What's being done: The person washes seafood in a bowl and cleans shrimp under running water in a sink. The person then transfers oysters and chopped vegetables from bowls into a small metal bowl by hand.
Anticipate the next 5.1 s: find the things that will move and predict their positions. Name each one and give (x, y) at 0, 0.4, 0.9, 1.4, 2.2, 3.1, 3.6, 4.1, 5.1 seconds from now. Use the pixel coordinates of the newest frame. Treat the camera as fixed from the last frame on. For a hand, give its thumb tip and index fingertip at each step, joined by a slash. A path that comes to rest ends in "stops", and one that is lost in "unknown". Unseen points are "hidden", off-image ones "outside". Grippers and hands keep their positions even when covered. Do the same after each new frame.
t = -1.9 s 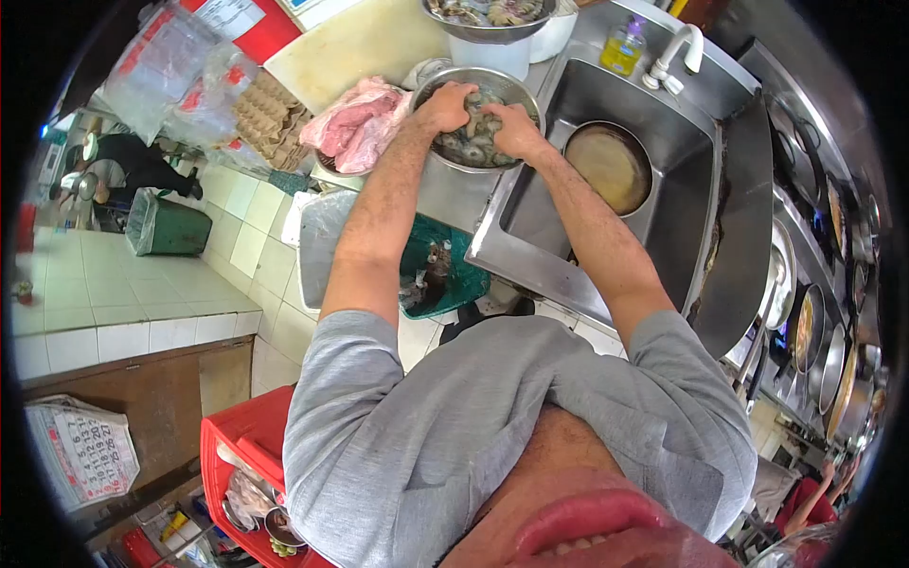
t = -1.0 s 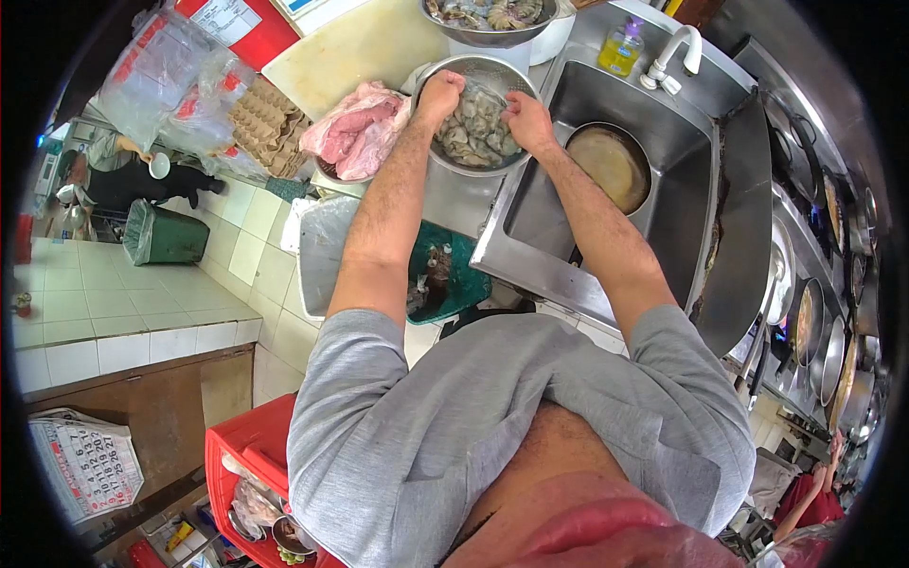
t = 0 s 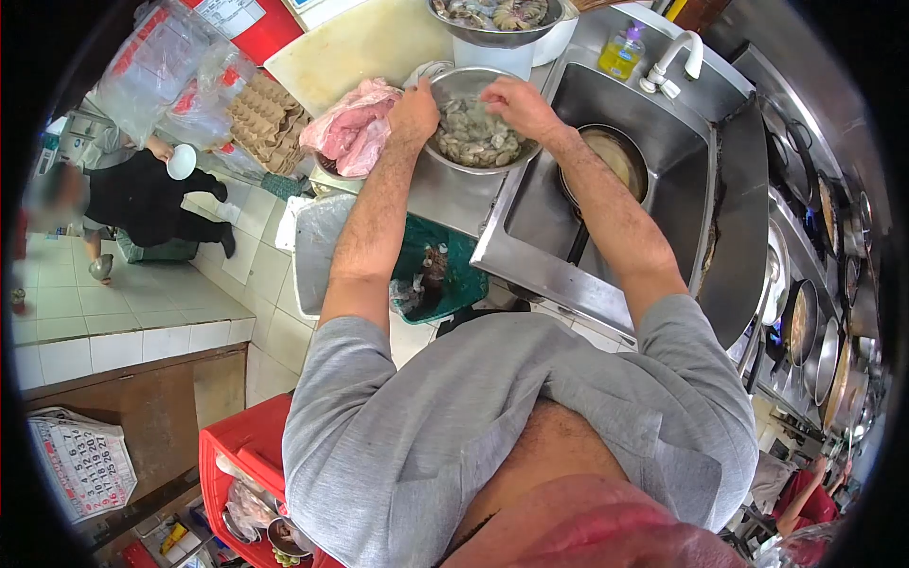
clear plastic bag: (472, 111) (485, 111) (480, 99) (479, 92) (414, 111) (285, 280) hidden hidden hidden
left hand: (432, 110)/(427, 84) (451, 107)/(455, 97) (447, 67)/(450, 63) (457, 55)/(460, 51) (387, 101)/(380, 93) (273, 277)/(273, 280) (371, 269)/(372, 257) (577, 374)/(583, 361) (674, 473)/(677, 467)
right hand: (488, 108)/(484, 99) (525, 118)/(517, 115) (515, 86)/(511, 82) (508, 75)/(505, 72) (516, 96)/(515, 84) (581, 208)/(589, 199) (631, 334)/(643, 321) (656, 535)/(661, 534) outside

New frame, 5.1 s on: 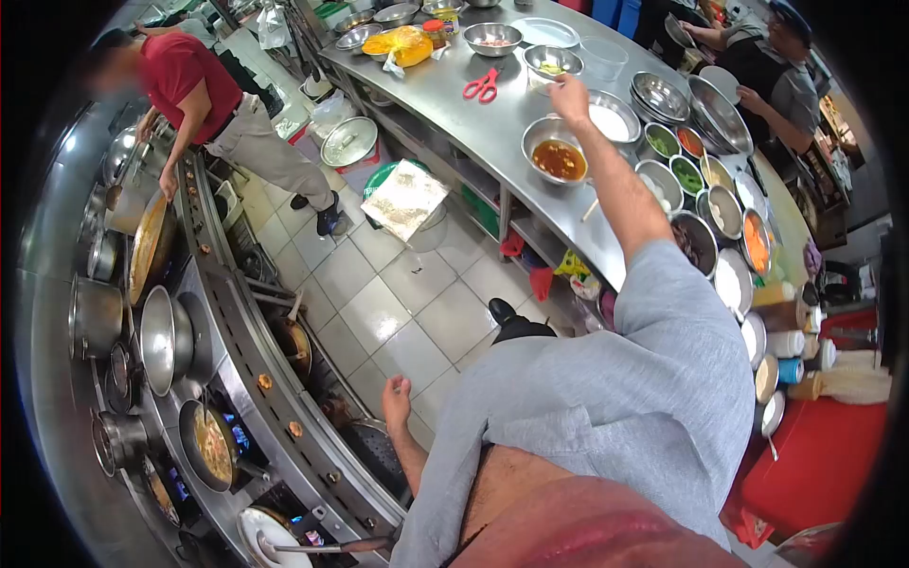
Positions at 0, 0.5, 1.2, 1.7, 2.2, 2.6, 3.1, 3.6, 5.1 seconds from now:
small metal bowl with chopped vegetables: (552, 64) (553, 69) (523, 17) (430, 416) (459, 506) (391, 395) (408, 327) (411, 300) outside
left hand: (408, 381)/(400, 376) (450, 405)/(448, 407) (432, 381)/(430, 387) (498, 502)/(494, 503) (577, 485)/(572, 488) (492, 462)/(493, 462) (403, 410)/(403, 411) (382, 390)/(381, 392) outside
right hand: (549, 82)/(556, 77) (574, 65)/(578, 65) (549, 12)/(549, 11) (411, 405)/(388, 406) (452, 492)/(442, 488) (392, 374)/(388, 368) (424, 306)/(423, 301) (433, 283)/(432, 279) outside

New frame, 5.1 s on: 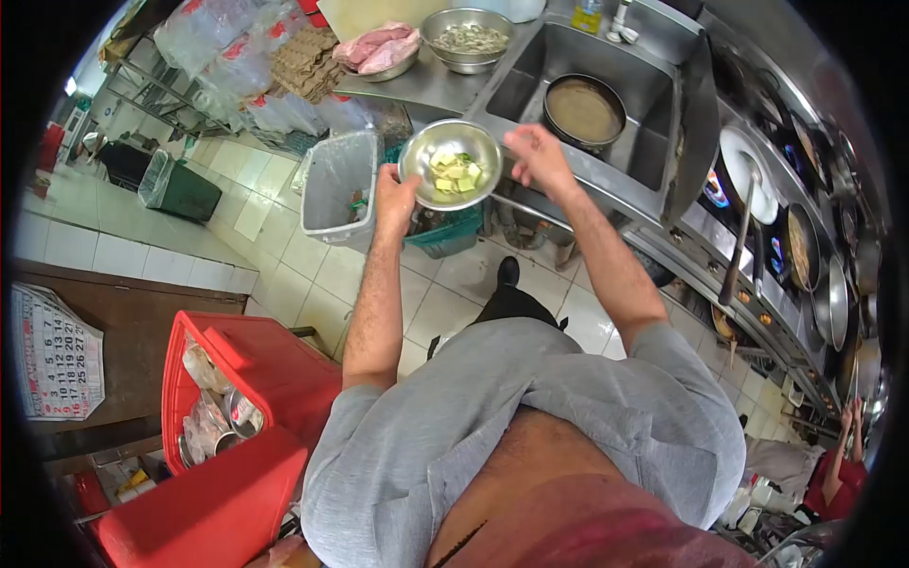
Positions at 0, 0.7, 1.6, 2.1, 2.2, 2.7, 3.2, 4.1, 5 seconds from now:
small metal bowl with chopped vegetables: (450, 165) (424, 83) stops
small handful of shucked oysters: hidden hidden hidden hidden (473, 36) (513, 7) (575, 25) (472, 3) (610, 34)
left hand: (420, 176)/(409, 170) (404, 88)/(398, 92) (474, 24)/(475, 19) (478, 37)/(473, 34) (477, 38)/(473, 36) (518, 5)/(519, 10) (571, 32)/(571, 24) (478, 5)/(479, 4) (613, 30)/(612, 33)
right hand: (509, 137)/(517, 136) (507, 51)/(508, 51) (633, 30)/(641, 37) (626, 32)/(627, 35) (625, 34)/(629, 35) (623, 34)/(625, 37) (601, 34)/(598, 33) (616, 34)/(613, 28) (615, 29)/(614, 32)

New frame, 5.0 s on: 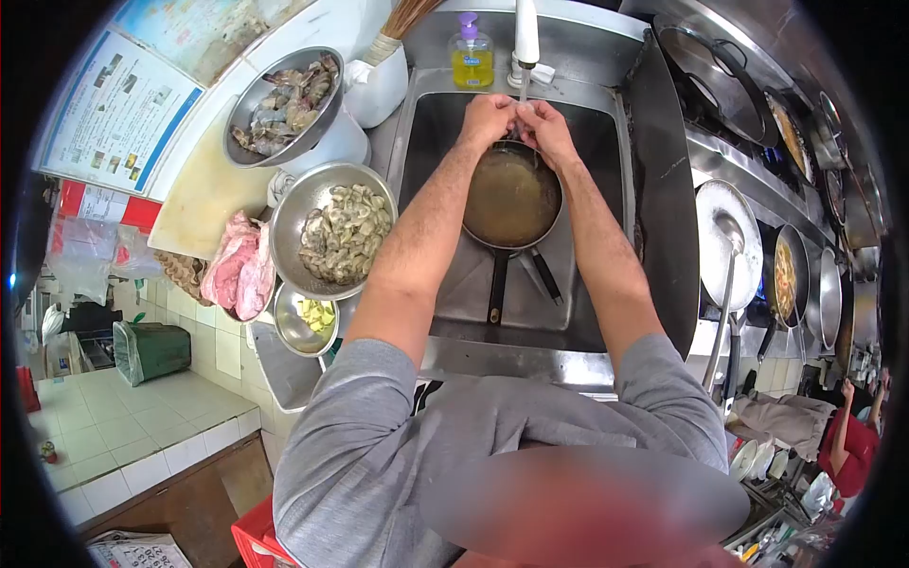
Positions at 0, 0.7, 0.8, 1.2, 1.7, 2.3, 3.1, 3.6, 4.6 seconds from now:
small handful of shucked oysters: (514, 118) (510, 121) (519, 123) (500, 191) (295, 332) hidden hidden hidden hidden
small handful of shucked oysters: hidden hidden hidden hidden hidden (389, 142) (527, 131) (533, 122) (517, 128)
left hand: (517, 107)/(517, 110) (506, 111)/(509, 110) (514, 113)/(518, 111) (501, 173)/(510, 178) (303, 321)/(308, 310) (308, 231)/(308, 223) (431, 119)/(430, 109) (536, 105)/(535, 111) (512, 109)/(517, 113)
right hand: (521, 108)/(519, 110) (524, 114)/(519, 101) (536, 110)/(530, 102) (511, 169)/(511, 158) (334, 225)/(328, 215) (380, 148)/(378, 135) (520, 107)/(518, 111) (537, 110)/(533, 118) (527, 118)/(525, 116)

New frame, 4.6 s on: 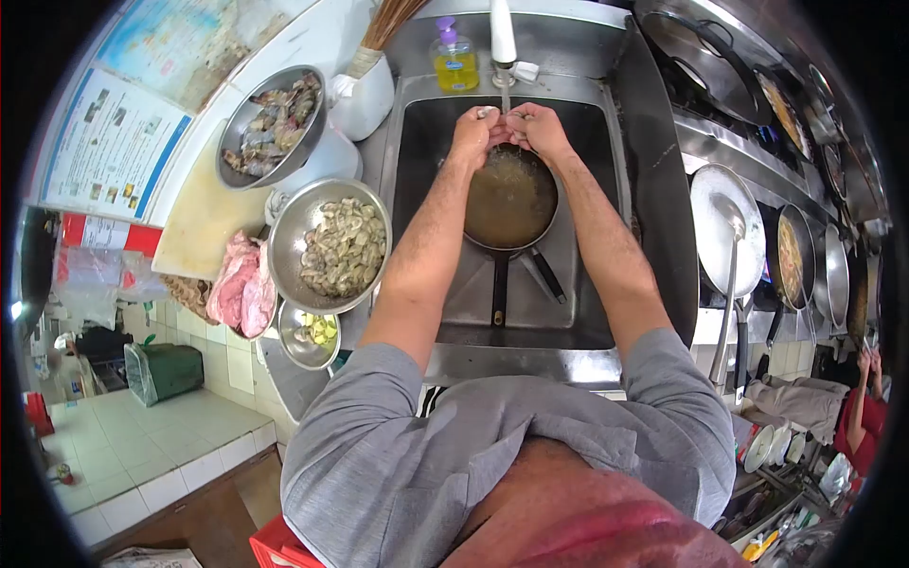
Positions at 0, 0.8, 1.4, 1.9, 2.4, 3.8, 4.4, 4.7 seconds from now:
small handful of shucked oysters: (503, 129) (488, 200) (348, 345) (297, 325) hidden hidden hidden hidden
small handful of shucked oysters: hidden hidden hidden (325, 249) (319, 206) (521, 121) (519, 123) (517, 136)
left hand: (497, 110)/(502, 114) (482, 198)/(482, 189) (327, 323)/(341, 314) (301, 319)/(302, 312) (294, 270)/(281, 253) (510, 110)/(510, 111) (514, 106)/(518, 117) (513, 115)/(512, 116)
right hand: (511, 118)/(510, 117) (498, 187)/(491, 179) (335, 301)/(324, 293) (333, 252)/(319, 248) (326, 200)/(320, 191) (525, 103)/(518, 111) (521, 114)/(519, 116) (522, 120)/(521, 121)

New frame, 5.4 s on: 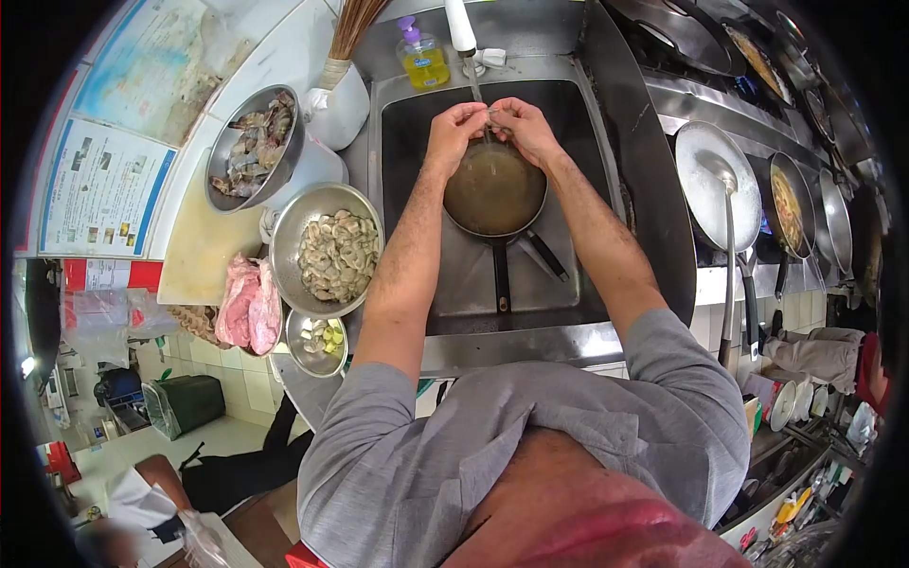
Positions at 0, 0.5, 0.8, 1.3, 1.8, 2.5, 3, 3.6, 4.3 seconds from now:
small handful of shucked oysters: (491, 125) (486, 124) (488, 124) (493, 128) (493, 118) (473, 119) (472, 117) (466, 129) (479, 127)
left hand: (484, 115)/(484, 107) (478, 113)/(481, 114) (472, 112)/(469, 106) (485, 118)/(480, 113) (462, 124)/(458, 116) (453, 102)/(457, 106) (460, 94)/(469, 101) (453, 108)/(464, 105) (473, 107)/(479, 96)
right hand: (491, 114)/(490, 111) (485, 113)/(484, 114) (487, 114)/(484, 116) (488, 113)/(485, 116) (487, 106)/(486, 108) (484, 96)/(476, 93) (474, 107)/(473, 99) (468, 114)/(468, 114) (478, 109)/(480, 101)

